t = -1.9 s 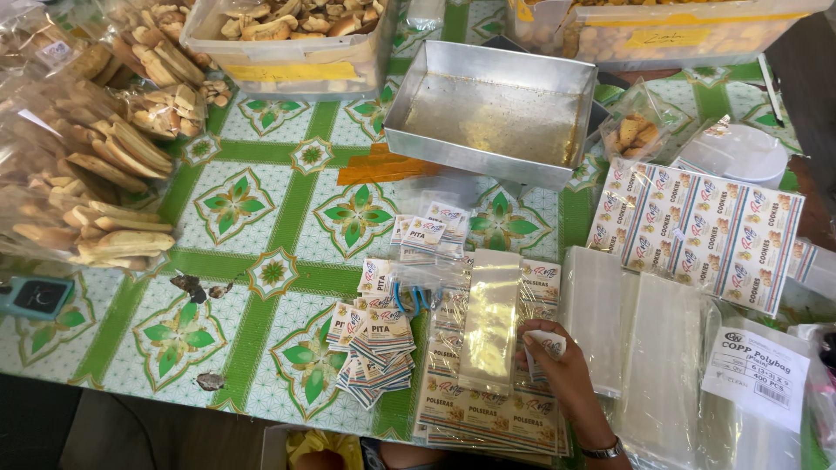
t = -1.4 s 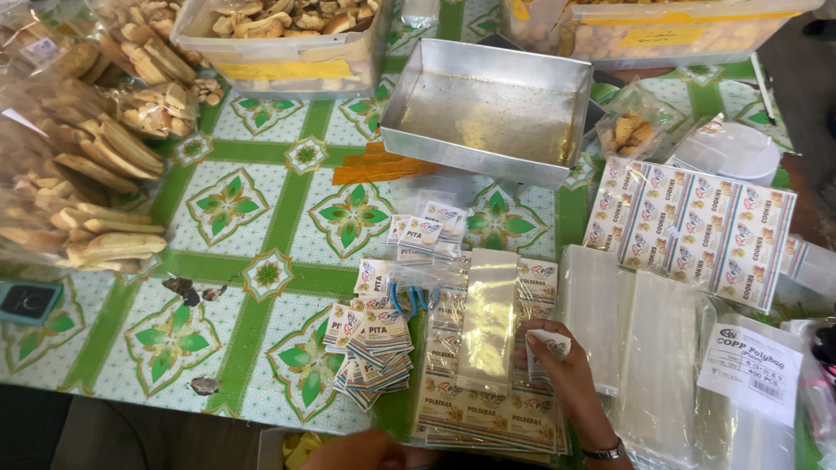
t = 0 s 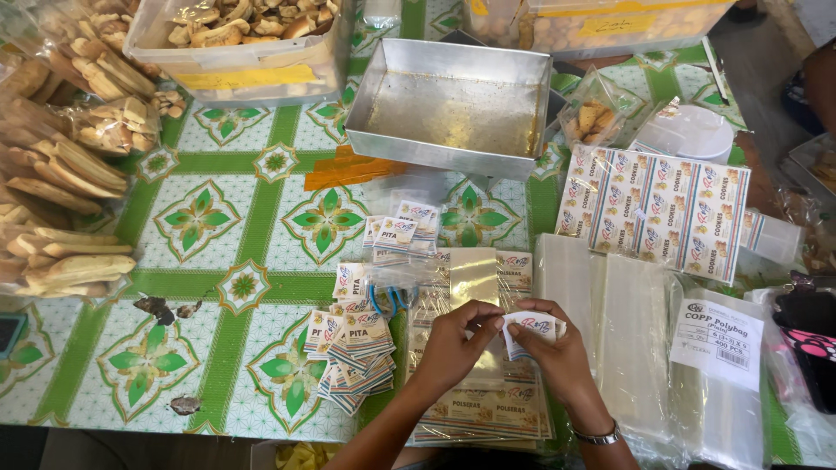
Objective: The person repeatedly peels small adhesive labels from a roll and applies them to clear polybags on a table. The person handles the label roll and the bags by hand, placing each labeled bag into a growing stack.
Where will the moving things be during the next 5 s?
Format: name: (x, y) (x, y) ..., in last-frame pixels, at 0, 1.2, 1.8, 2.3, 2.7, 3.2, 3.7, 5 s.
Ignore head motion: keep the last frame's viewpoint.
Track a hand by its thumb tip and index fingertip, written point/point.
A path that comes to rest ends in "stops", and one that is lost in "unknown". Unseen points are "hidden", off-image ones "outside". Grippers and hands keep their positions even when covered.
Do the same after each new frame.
small stack of PITA labels: (529, 330) (521, 329) (552, 308) (519, 322) (538, 320) (570, 321) (540, 333) (524, 331)
single PITA sticker label: hidden hidden (496, 295) (496, 312) (496, 326) (485, 313) (505, 320) (497, 321)
left hand: (500, 323)/(499, 313) (486, 338)/(486, 330) (472, 313)/(468, 307) (484, 326)/(481, 319) (495, 340)/(483, 320) (448, 300)/(445, 303) (487, 328)/(481, 320) (484, 333)/(480, 320)
right hand: (515, 328)/(519, 306) (499, 336)/(501, 318) (524, 302)/(547, 274) (498, 323)/(508, 296) (509, 324)/(521, 300) (541, 319)/(559, 299) (502, 336)/(528, 299) (498, 331)/(525, 305)

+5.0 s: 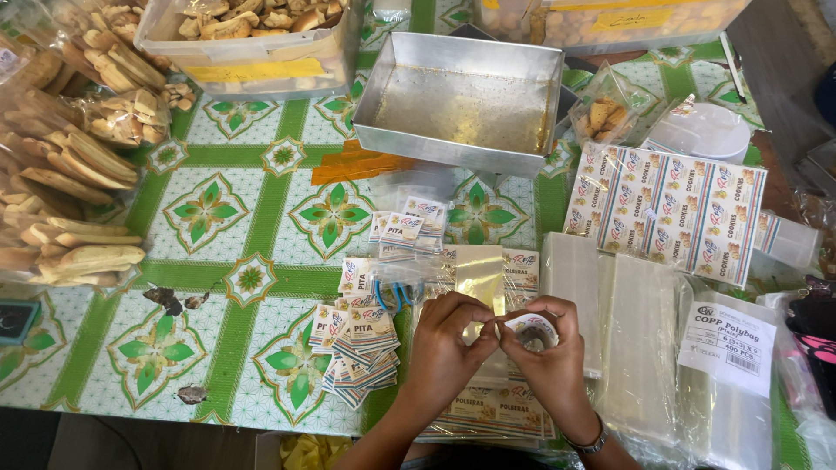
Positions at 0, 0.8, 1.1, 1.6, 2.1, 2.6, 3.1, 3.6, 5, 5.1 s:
small stack of PITA labels: (530, 330) (564, 320) (544, 322) (529, 352) (532, 321) (527, 319) (518, 325) hidden hidden hidden
single PITA sticker label: (503, 320) (515, 304) (495, 323) (466, 342) (485, 320) (481, 316) (481, 322) (481, 324) hidden hidden
left hand: (490, 332)/(485, 319) (459, 325)/(444, 302) (478, 321)/(472, 310) (442, 344)/(447, 344) (468, 331)/(469, 318) (464, 321)/(463, 316) (466, 327)/(461, 321) (462, 301)/(440, 265) (500, 298)/(499, 298) (500, 298)/(499, 298)
right hand: (503, 330)/(531, 304) (544, 318)/(561, 297) (519, 326)/(534, 300) (509, 358)/(515, 330) (506, 324)/(522, 301) (503, 325)/(519, 303) (498, 332)/(515, 311) (503, 342)/(492, 313) (491, 350)/(510, 288) (491, 350)/(509, 290)

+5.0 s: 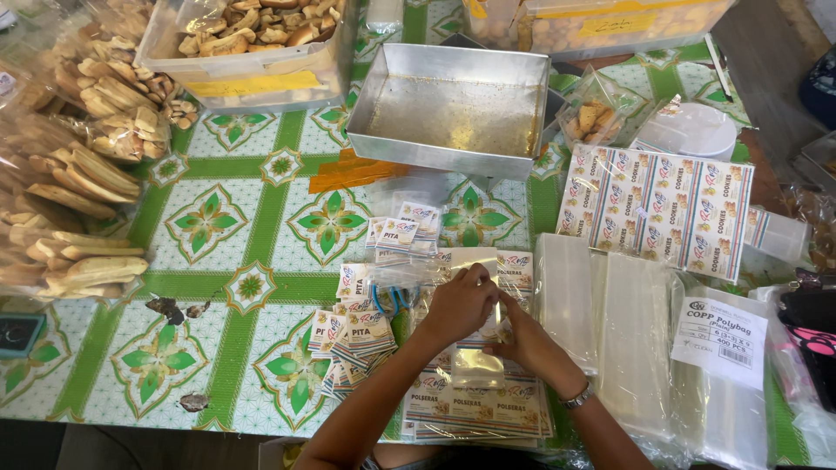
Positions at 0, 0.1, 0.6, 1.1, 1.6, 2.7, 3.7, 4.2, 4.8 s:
left hand: (491, 299)/(490, 299) (491, 299)/(489, 299) (489, 306)/(494, 303) (484, 310)/(490, 304) (485, 308)/(487, 302) (485, 307)/(488, 301) (477, 305)/(491, 303) (467, 309)/(489, 312) (474, 311)/(476, 311)
right hand: (484, 350)/(500, 289) (484, 350)/(499, 291) (484, 350)/(502, 289) (483, 352)/(501, 289) (484, 354)/(508, 290) (480, 354)/(507, 290) (485, 357)/(502, 291) (489, 360)/(494, 293) (472, 248)/(495, 218)

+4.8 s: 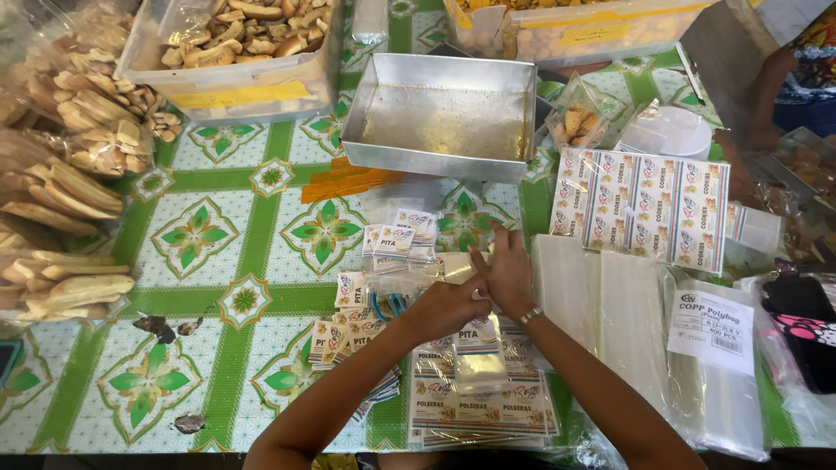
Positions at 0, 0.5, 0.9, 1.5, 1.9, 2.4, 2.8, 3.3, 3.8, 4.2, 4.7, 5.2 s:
left hand: (476, 314)/(479, 313) (471, 322)/(480, 315) (466, 326)/(471, 322) (465, 338)/(471, 332) (472, 334)/(469, 327) (466, 340)/(468, 332) (465, 345)/(467, 337) (461, 346)/(465, 337) (459, 348)/(462, 340) (460, 347)/(463, 340) (462, 354)/(464, 349) (459, 357)/(457, 353)
right hand: (470, 251)/(491, 222) (464, 259)/(459, 227) (465, 260)/(457, 228) (463, 259)/(457, 229) (464, 261)/(457, 229) (461, 260)/(456, 229) (462, 259)/(458, 229) (463, 260)/(459, 228) (465, 262)/(459, 230) (469, 257)/(472, 234) (466, 285)/(462, 256) (466, 288)/(459, 259)

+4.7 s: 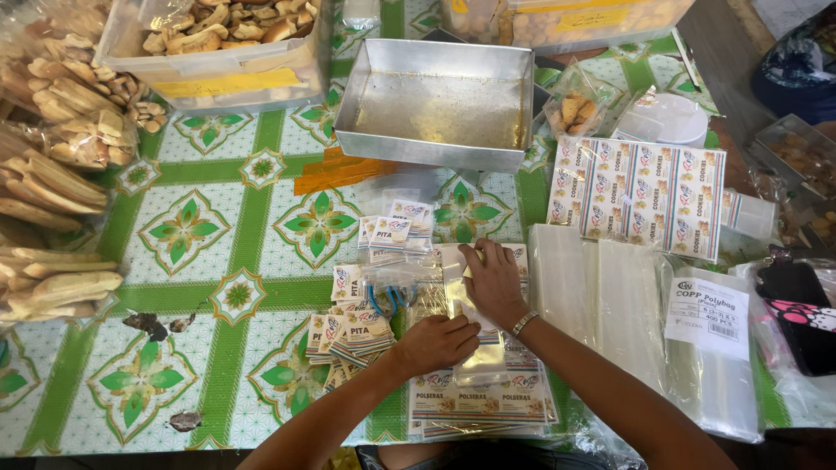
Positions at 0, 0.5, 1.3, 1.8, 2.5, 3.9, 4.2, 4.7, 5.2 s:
clear narrow polybag: (473, 315) (472, 317) (472, 315) (471, 316) (473, 321) (466, 313) (412, 239) stops
single PITA sticker label: (482, 329) (481, 331) (478, 332) (479, 330) (477, 333) (465, 323) (415, 250) (407, 240) (407, 240)
left hand: (464, 346)/(467, 340) (461, 349)/(459, 345) (451, 346)/(456, 342) (465, 335)/(464, 330) (477, 318)/(474, 314) (450, 308)/(438, 298) (400, 230)/(391, 229) (450, 268)/(446, 262) (499, 305)/(495, 301)
right hand: (467, 277)/(463, 247) (467, 279)/(460, 250) (467, 282)/(457, 254) (480, 370)/(487, 349) (482, 419)/(466, 362) (486, 332)/(484, 297) (511, 313)/(504, 300) (505, 307)/(505, 291) (506, 312)/(509, 297)

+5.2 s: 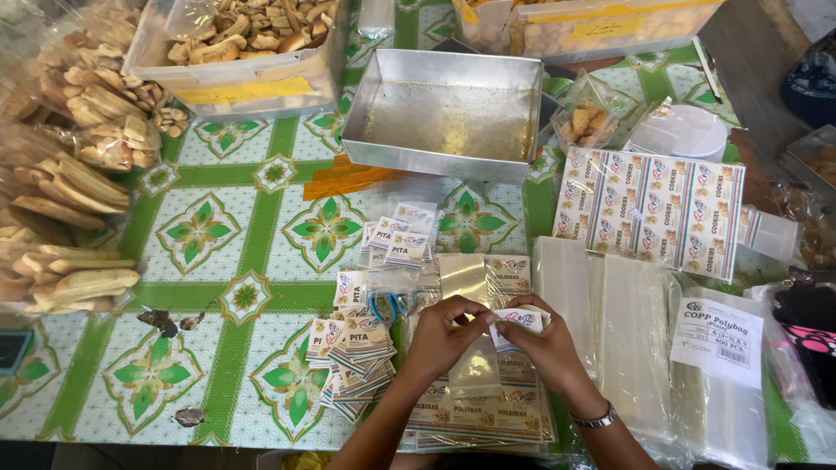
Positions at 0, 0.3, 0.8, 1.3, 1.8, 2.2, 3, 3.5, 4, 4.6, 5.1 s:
small stack of PITA labels: (517, 324) (522, 319) (512, 325) (520, 317) (506, 319) (542, 311) (499, 326) (523, 314) (530, 324) (510, 333) (498, 338)
single PITA sticker label: hidden hidden hidden hidden hidden (464, 300) (478, 320) (468, 310) (487, 320) (466, 332) (464, 334)
yellow sticker backing paper: hidden hidden hidden hidden hidden hidden hidden (442, 319) (433, 329) (424, 338) hidden
left hand: (492, 319)/(489, 314) (488, 318)/(486, 311) (483, 320)/(481, 315) (482, 321)/(481, 313) (472, 325)/(473, 317) (437, 313)/(434, 305) (466, 335)/(461, 330) (433, 312)/(434, 307) (478, 345)/(466, 331) (447, 334)/(445, 333) (448, 340)/(442, 334)
right hand: (502, 326)/(506, 311) (500, 321)/(510, 306) (496, 326)/(498, 315) (495, 320)/(504, 305) (481, 324)/(492, 310) (512, 313)/(530, 284) (476, 328)/(490, 290) (498, 320)/(510, 287) (507, 325)/(518, 296) (487, 342)/(506, 317) (483, 346)/(488, 320)

